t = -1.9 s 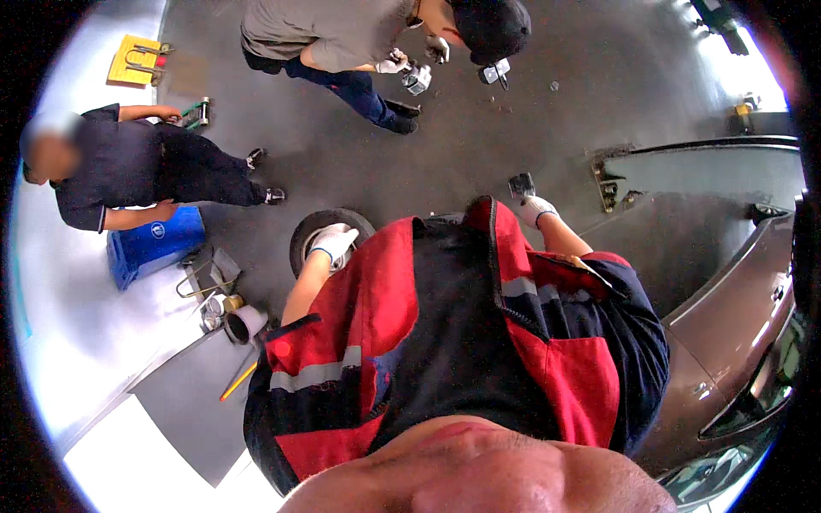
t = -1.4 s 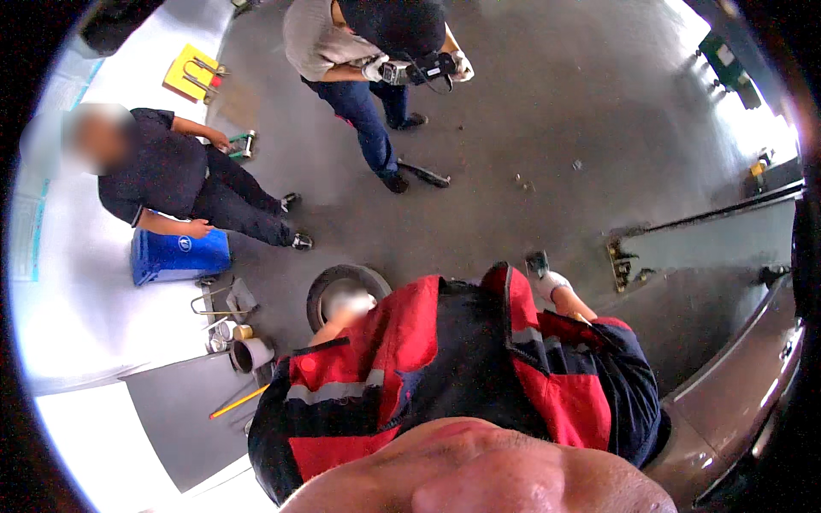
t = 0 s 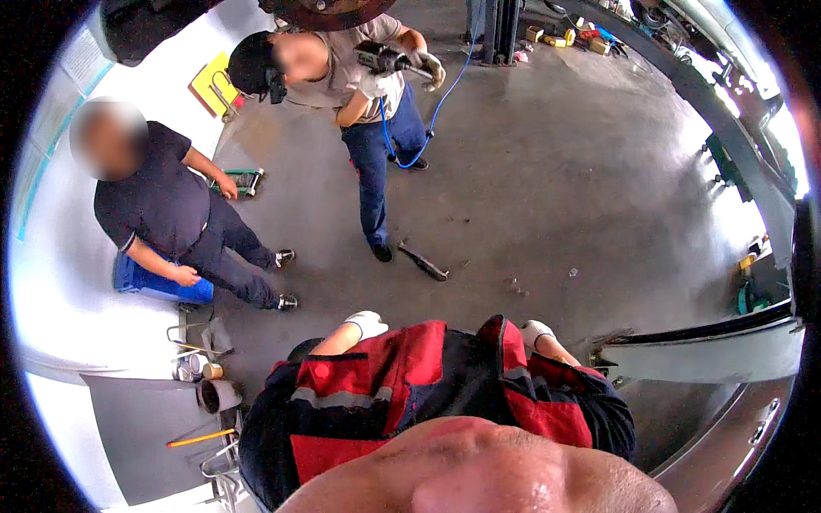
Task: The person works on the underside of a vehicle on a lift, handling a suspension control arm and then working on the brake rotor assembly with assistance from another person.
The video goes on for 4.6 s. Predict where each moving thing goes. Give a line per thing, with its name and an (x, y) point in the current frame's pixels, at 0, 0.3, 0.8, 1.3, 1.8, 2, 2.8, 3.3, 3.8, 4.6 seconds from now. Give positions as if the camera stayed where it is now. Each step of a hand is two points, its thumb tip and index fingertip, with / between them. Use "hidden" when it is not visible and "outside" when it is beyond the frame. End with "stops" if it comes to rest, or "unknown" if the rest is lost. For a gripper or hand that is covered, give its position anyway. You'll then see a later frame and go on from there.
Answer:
brake rotor and hub assembly: (327, 8) (327, 8) outside (320, 2) (300, 11) (291, 7) (266, 24) (263, 24) (257, 28) (269, 26)
left hand: (385, 328)/(376, 327) (359, 244)/(351, 247) outside outside outside outside (204, 6)/outside (202, 5)/outside (189, 10)/outside (203, 9)/outside
right hand: (517, 335)/(524, 337) (506, 277)/(516, 279) outside outside outside outside outside outside outside outside

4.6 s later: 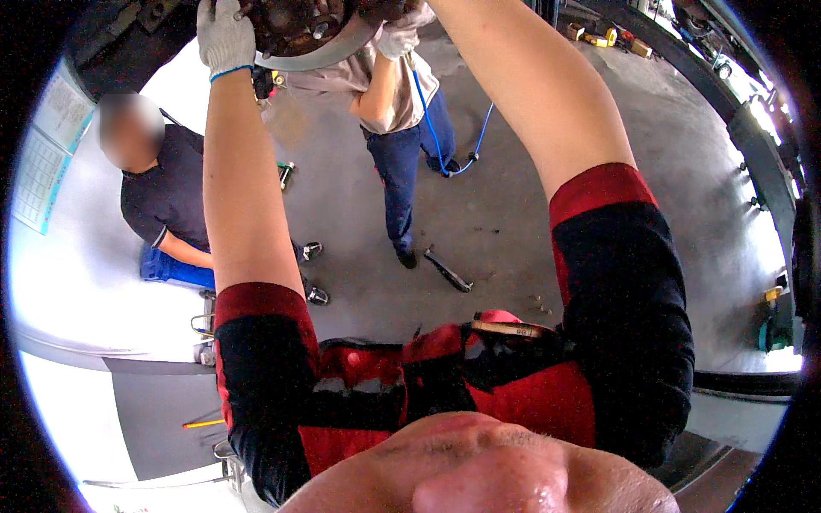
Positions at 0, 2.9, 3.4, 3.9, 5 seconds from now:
brake rotor and hub assembly: (305, 18) hidden hidden (326, 54) (336, 12)

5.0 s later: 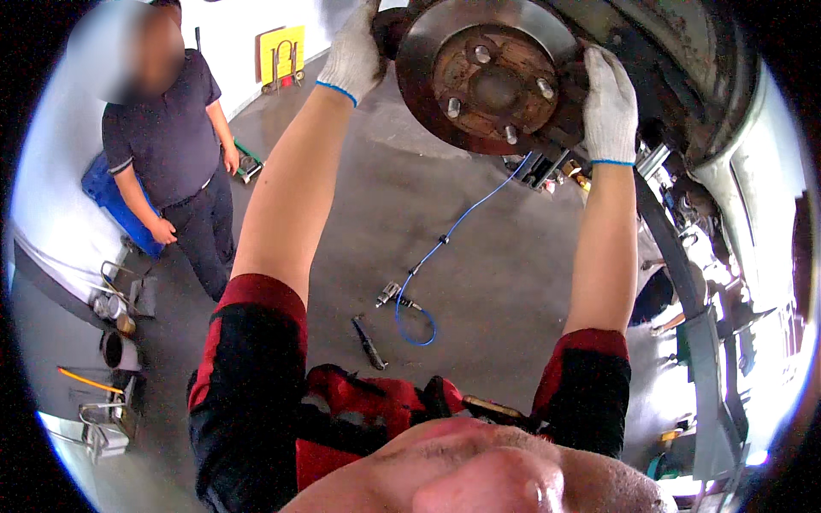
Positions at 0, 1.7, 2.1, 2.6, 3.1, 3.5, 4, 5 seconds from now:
brake rotor and hub assembly: (490, 80) (494, 71) (489, 69) (487, 74) (506, 86) stops
left hand: outside/(425, 9) (405, 9)/(425, 10) (400, 7)/(424, 8) outside/(410, 9) (365, 1)/(422, 12) outside/(438, 13) outside/(441, 8) (370, 11)/(411, 13)
right hand: (594, 53)/(588, 48) (593, 43)/(586, 39) (585, 38)/(577, 35) (582, 39)/(571, 35) (588, 65)/(600, 53) (621, 70)/(611, 60) (615, 72)/(613, 59) (617, 65)/(613, 60)

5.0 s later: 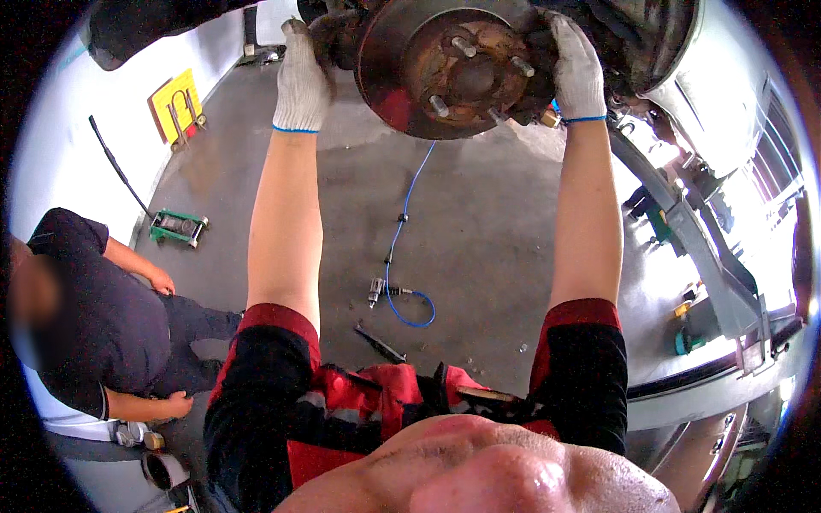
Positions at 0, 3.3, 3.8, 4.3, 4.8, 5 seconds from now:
brake rotor and hub assembly: (459, 69) (410, 101) (409, 98) (413, 99) stops
left hand: (284, 30)/(325, 18) (294, 4)/outside (275, 15)/(310, 6) (282, 17)/(314, 10) (288, 11)/(322, 6) (293, 12)/(328, 6)
right hand: (563, 26)/(552, 18) (544, 32)/outside (541, 32)/outside (544, 22)/(530, 1) (536, 25)/outside (535, 27)/outside

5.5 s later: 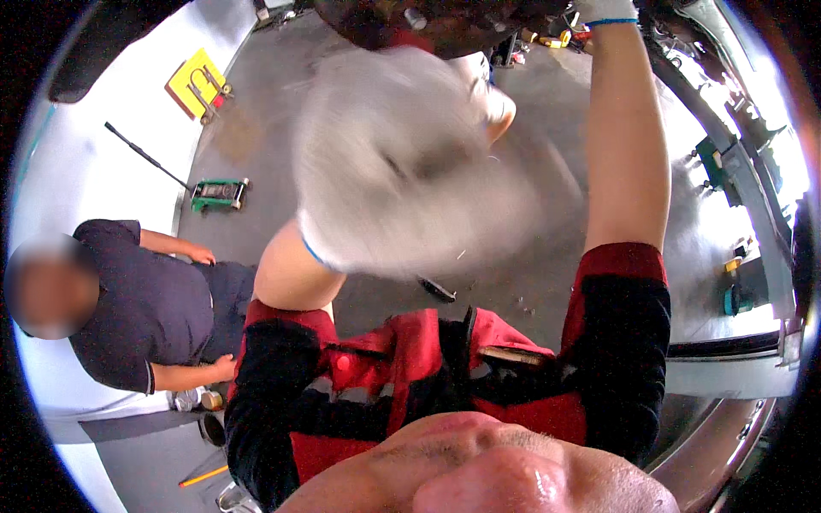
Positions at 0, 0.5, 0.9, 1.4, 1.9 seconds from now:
brake rotor and hub assembly: (430, 18) (418, 31) (414, 23) (399, 16) (408, 9)
left hand: (407, 57)/(394, 38) (409, 274)/(404, 252) (376, 297)/(360, 290) (336, 503)/(314, 470) outside

